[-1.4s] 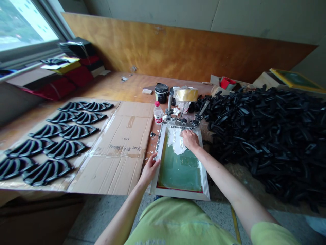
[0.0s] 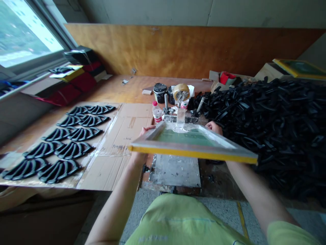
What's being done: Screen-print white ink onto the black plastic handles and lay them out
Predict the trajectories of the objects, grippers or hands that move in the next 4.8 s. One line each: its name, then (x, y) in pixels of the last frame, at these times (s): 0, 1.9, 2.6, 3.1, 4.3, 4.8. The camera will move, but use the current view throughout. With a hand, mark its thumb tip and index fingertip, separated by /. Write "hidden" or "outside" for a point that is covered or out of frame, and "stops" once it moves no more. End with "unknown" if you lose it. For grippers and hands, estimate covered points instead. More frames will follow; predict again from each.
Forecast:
screen-printing frame with green mesh: (184, 138) (184, 155) (178, 158) (180, 159) (187, 128) (187, 128)
small ink-covered squeegee: (181, 117) (181, 117) (182, 143) (180, 129) (182, 116) (182, 116)
left hand: (144, 128)/(153, 127) (149, 142)/(155, 142) (159, 155)/(158, 150) (158, 154)/(155, 147) unknown
right hand: (206, 126)/(205, 127) (207, 134)/(202, 132) (185, 146)/(183, 148) (179, 134)/(176, 127) (208, 133)/(205, 129) (193, 145)/(191, 141)

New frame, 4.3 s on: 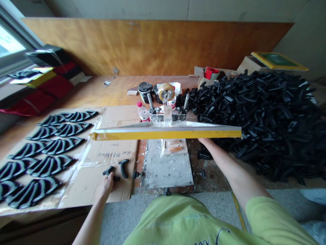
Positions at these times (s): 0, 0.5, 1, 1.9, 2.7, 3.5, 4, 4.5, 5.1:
screen-printing frame with green mesh: (167, 128) (167, 128) (169, 152) (169, 159) (172, 126) (170, 128) (170, 128) (171, 157) (170, 159)
small ink-covered squeegee: (168, 114) (168, 114) (168, 114) (166, 142) (165, 116) (165, 116) (165, 116) (165, 116) (162, 147)
black plastic handle: hidden (178, 143) hidden hidden (170, 145) (107, 180) (101, 179) stops
right hand: (196, 129)/(194, 126) (183, 143)/(180, 140) (187, 142)/(186, 141) (173, 143)/(168, 145) (183, 139)/(182, 134) (199, 142)/(201, 137) (180, 145)/(176, 143) unknown

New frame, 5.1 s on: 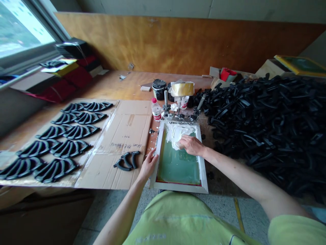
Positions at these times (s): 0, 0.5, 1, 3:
screen-printing frame with green mesh: (180, 157) (180, 157) (192, 123) (184, 153)
small ink-covered squeegee: (181, 144) (183, 142) (184, 114) (184, 114)
left hand: (157, 155)/(156, 150) (158, 155)/(155, 148) (145, 121)/(152, 119) (149, 140)/(155, 141)
right hand: (184, 143)/(181, 144) (181, 142)/(178, 140) (200, 127)/(200, 128) unknown

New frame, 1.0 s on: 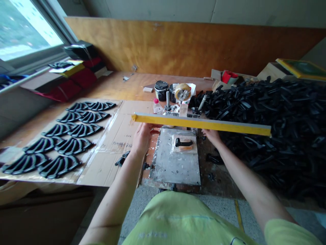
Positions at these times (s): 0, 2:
screen-printing frame with green mesh: (193, 122) (184, 152)
left hand: (148, 120)/(154, 118) (151, 139)/(156, 140)

